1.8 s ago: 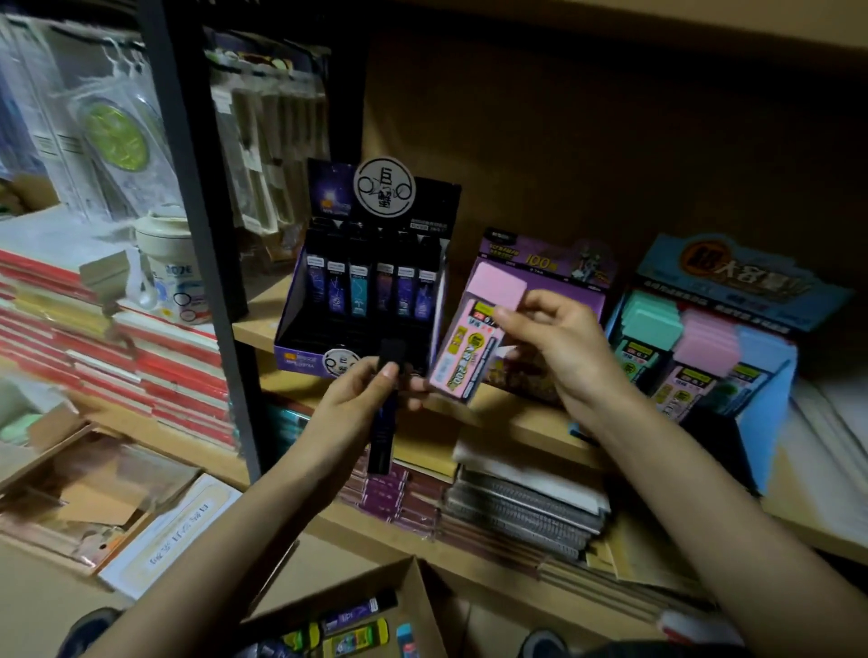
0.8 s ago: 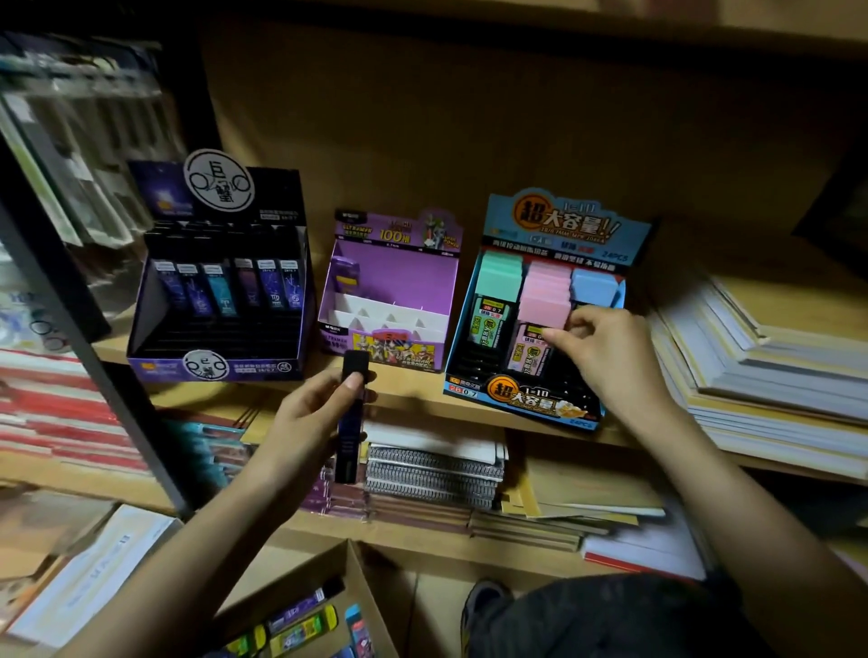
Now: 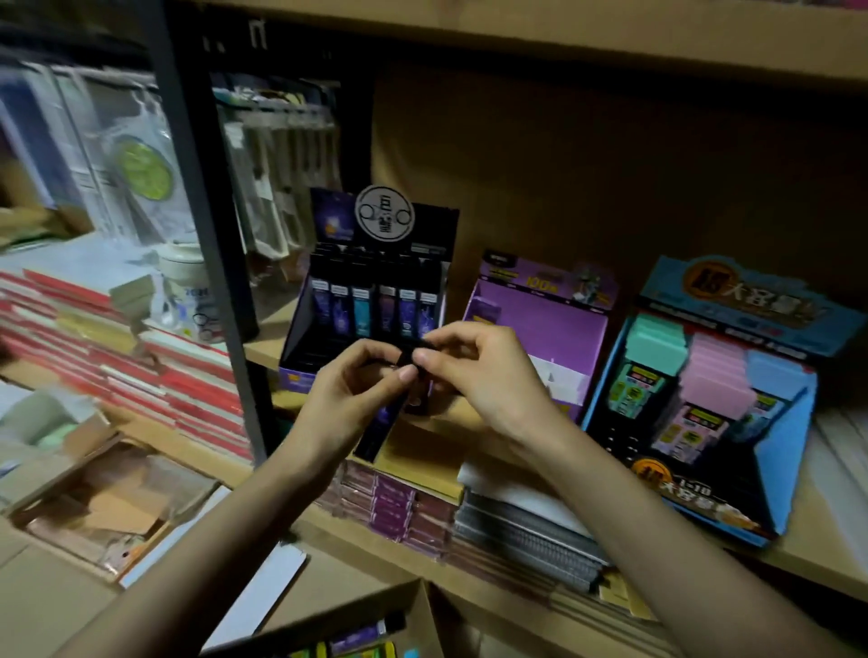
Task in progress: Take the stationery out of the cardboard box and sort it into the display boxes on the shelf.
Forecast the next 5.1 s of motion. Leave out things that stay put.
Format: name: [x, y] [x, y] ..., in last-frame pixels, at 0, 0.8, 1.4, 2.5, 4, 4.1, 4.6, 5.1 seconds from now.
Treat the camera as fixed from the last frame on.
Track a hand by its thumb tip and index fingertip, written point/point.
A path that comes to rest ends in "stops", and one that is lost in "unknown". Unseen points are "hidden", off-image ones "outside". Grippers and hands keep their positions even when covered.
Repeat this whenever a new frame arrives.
slim indigo lead tube with black cap: [385, 411] [387, 308] stops
slim pink-purple lead tube with black cap: hidden hidden hidden outside outside outside outside [411, 584]
wide light-blue lead case: hidden hidden hidden outside outside outside outside [332, 592]
slim dark-green lead tube with black cap: hidden hidden hidden hidden outside outside outside [305, 573]
left hand: [410, 369]/[409, 356] [348, 373]/[348, 363] [297, 452]/[308, 439] outside outside outside outside [335, 592]/[348, 578]
right hand: [414, 351]/[414, 340] [387, 272]/[387, 257] [395, 329]/[390, 317] outside outside outside outside [402, 579]/[392, 585]

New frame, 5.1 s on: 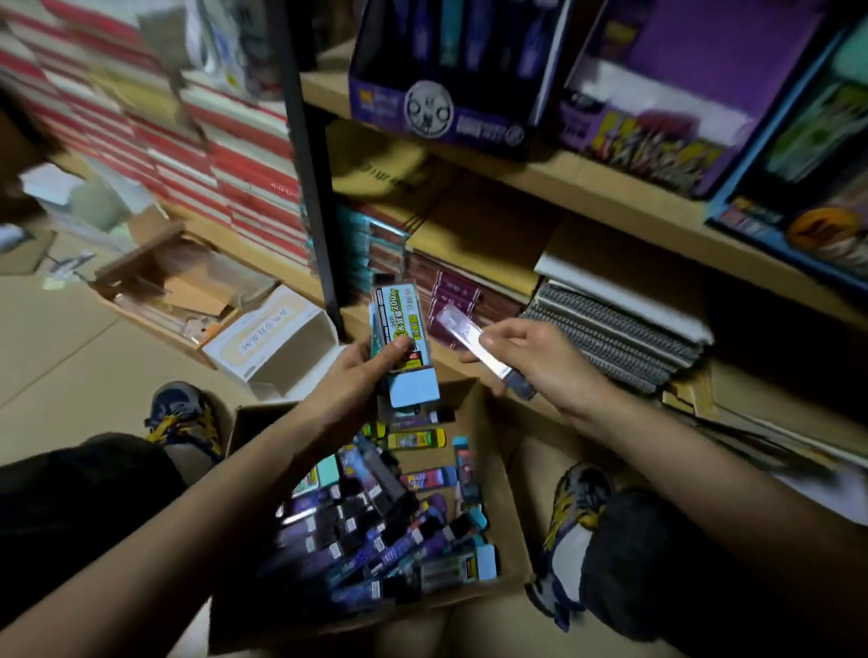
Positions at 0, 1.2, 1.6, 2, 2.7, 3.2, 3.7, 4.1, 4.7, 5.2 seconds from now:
slim pink-purple lead tube with black cap: [483, 350] [511, 22] [513, 28] [504, 37] stops
wide light-blue lead case: [406, 345] [369, 82] [373, 99] [373, 101] [473, 110] [781, 103] outside outside outside outside
wide light-blue lead case: hidden [375, 180] [379, 191] [377, 195] [451, 205] [568, 170] [635, 204] [633, 217] [622, 212] [545, 165]
slim dark-green lead tube with black cap: [378, 326] [328, 69] [333, 83] [334, 88] [415, 106] [543, 115] [612, 151] [610, 164] [615, 157] [558, 115]
left hand: [410, 342]/[419, 340] [365, 61]/[378, 76] [369, 76]/[379, 91] [369, 82]/[381, 93] [445, 83]/[472, 113] [578, 112]/[594, 127] [661, 155]/[670, 159] [650, 173]/[670, 175] [652, 166]/[660, 180] [584, 118]/[586, 114]
right hand: [479, 338]/[467, 343] outside outside [507, 0]/outside [476, 145]/[481, 132] [846, 85]/outside outside outside outside [599, 25]/[613, 2]

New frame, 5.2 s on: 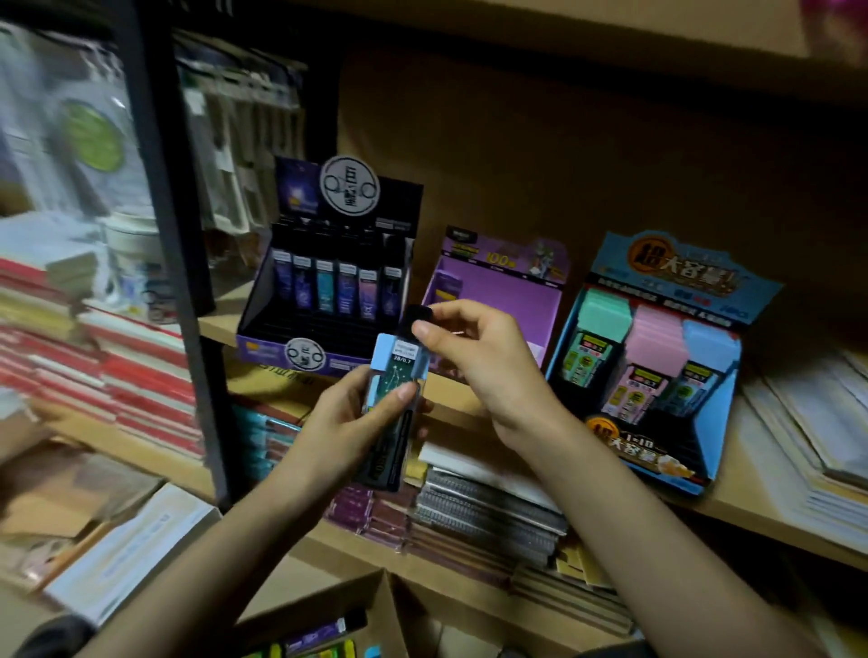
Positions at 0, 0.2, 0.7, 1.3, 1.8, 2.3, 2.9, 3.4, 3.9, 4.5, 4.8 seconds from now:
wide light-blue lead case: [391, 411] [313, 388] [253, 388] [251, 394] [404, 412] [746, 375] [708, 382] [700, 389] stops
slim dark-green lead tube with black cap: [400, 369] [396, 302] [392, 285] [390, 297] stops
left hand: [408, 388]/[417, 373] [308, 350]/[333, 352] [241, 340]/[269, 348] [216, 339]/[271, 352] [392, 416]/[392, 408] [571, 443]/[570, 409] [604, 436]/[595, 406] [573, 425]/[566, 405] outside outside outside
right hand: [412, 325]/[417, 315] [424, 253]/[427, 244] [396, 252]/[394, 237] [392, 252]/[395, 237] [422, 364]/[420, 353] [780, 337]/[793, 314] [727, 358]/[729, 338] [725, 361]/[715, 337] [387, 657]/[380, 656] outside outside

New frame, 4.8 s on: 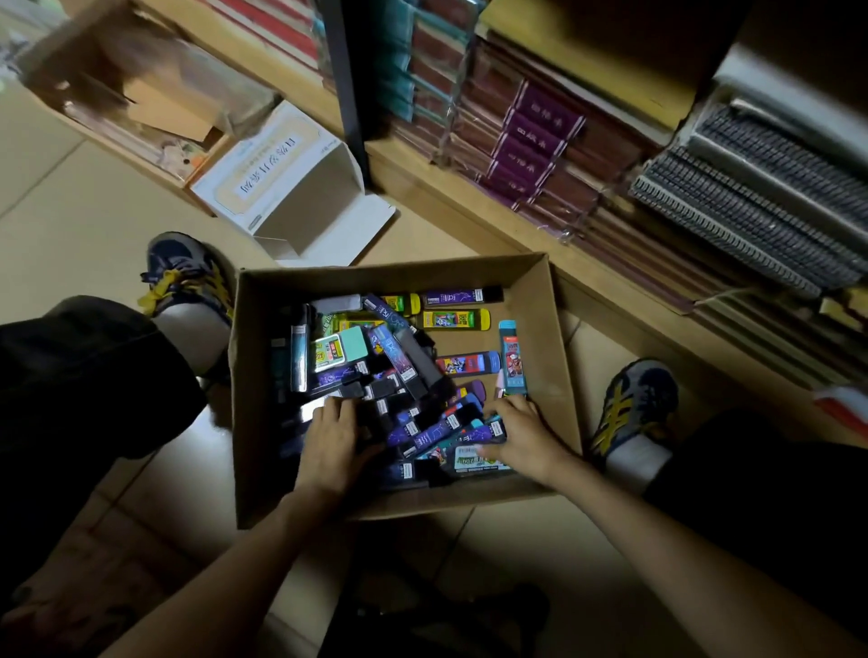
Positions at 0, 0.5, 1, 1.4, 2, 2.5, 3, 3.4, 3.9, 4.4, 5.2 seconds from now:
slim blue lead tube with black cap: [441, 430] [433, 431] [432, 432] [440, 415] [477, 333] [542, 265] outside hidden hidden outside outside
red and blue cartoon lead case: hidden hidden hidden [433, 432] [465, 368] [511, 319] outside hidden outside outside hidden
slim sky-blue lead tube with black cap: hidden hidden hidden hidden hidden hidden [396, 54] outside outside outside outside
left hand: [385, 442]/[358, 403] [368, 448]/[352, 400] [370, 446]/[355, 419] [380, 419]/[374, 405] [423, 383]/[442, 366] [510, 350]/[494, 308] outside unknown
right hand: [474, 445]/[480, 407] [462, 434]/[466, 405] [456, 432]/[460, 412] [462, 414]/[462, 398] [505, 326]/[497, 306] [589, 258]/[586, 237] unknown

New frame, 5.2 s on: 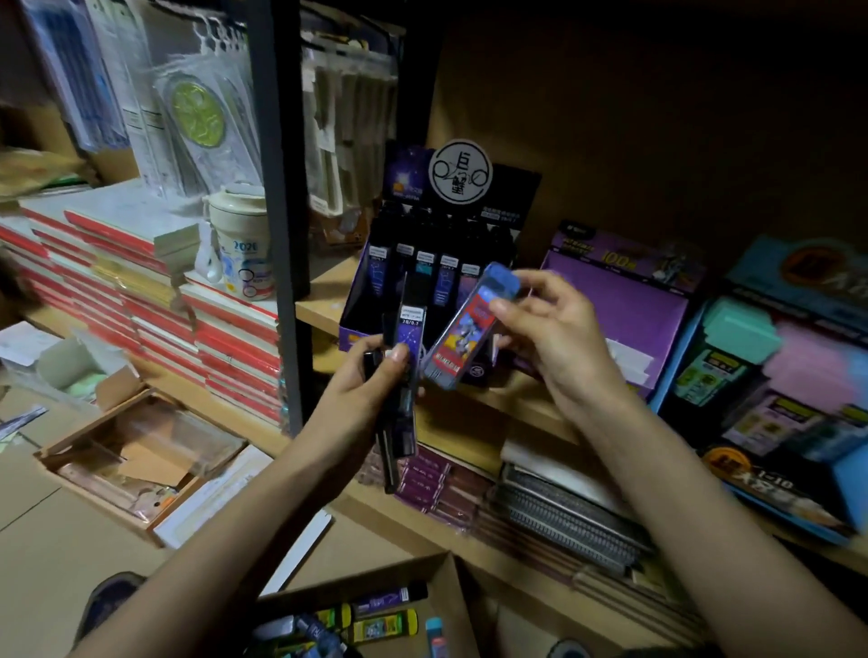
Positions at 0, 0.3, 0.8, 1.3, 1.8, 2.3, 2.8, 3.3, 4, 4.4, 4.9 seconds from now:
red and blue cartoon lead case: [469, 326] [635, 257] [582, 304] stops
slim violet-blue lead tube with black cap: [408, 335] [437, 343] [434, 350] [430, 352] [408, 251] [396, 275] stops
slim purple lead tube with black cap: [404, 414] [426, 424] [418, 431] [401, 430] [318, 376] [312, 379] [361, 403] [462, 258] [423, 280] stops
slim sky-blue lead tube with black cap: [384, 434] [402, 433] [395, 436] [381, 448] [307, 425] [301, 430] [336, 444] [315, 400] [341, 385] [364, 385] [485, 270]
left hand: [403, 353]/[413, 344] [432, 359]/[443, 347] [425, 364]/[440, 353] [413, 367]/[429, 361] [316, 333]/[334, 331] [306, 338]/[328, 332] [365, 357]/[390, 355] [326, 327]/[346, 337] [334, 344]/[343, 325] [361, 346]/[360, 323] [367, 337]/[332, 286]
right hand: [492, 303]/[505, 279] [655, 244]/[683, 216] [587, 307]/[595, 280] [445, 327]/[442, 321] [419, 223]/[423, 211] [401, 249]/[408, 249] [377, 339]/[370, 346] [491, 213]/[489, 203] [430, 241]/[435, 232] [418, 279]/[409, 280] [508, 213]/[509, 203]

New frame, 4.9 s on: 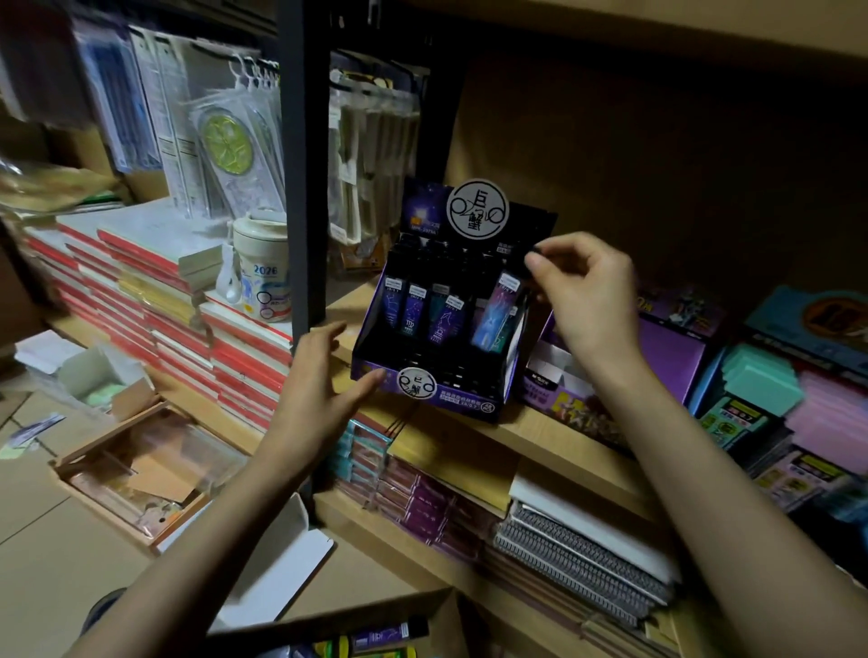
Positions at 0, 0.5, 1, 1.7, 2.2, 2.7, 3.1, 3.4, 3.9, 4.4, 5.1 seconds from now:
slim sky-blue lead tube with black cap: [500, 305] [460, 310] [455, 318] stops
slim periwinkle lead tube with black cap: hidden hidden hidden hidden outside outside outside outside outside outside [547, 437]
slim blue-pink lead tube with black cap: hidden hidden hidden hidden outside outside outside outside outside outside [381, 467]
slim turquoise lead tube with black cap: hidden hidden hidden hidden hidden outside outside outside outside [395, 646] [342, 414]
slim dark lead tube with black cap: hidden hidden hidden hidden hidden hidden outside outside outside outside [301, 460]
left hand: [380, 369]/[349, 316] [381, 374]/[361, 326] [367, 389]/[353, 339] outside outside outside outside outside outside outside [352, 441]/[363, 449]
right hand: [526, 253]/[527, 244] [482, 261]/[481, 254] [468, 278]/[472, 278] outside outside outside outside outside outside outside [561, 433]/[578, 427]

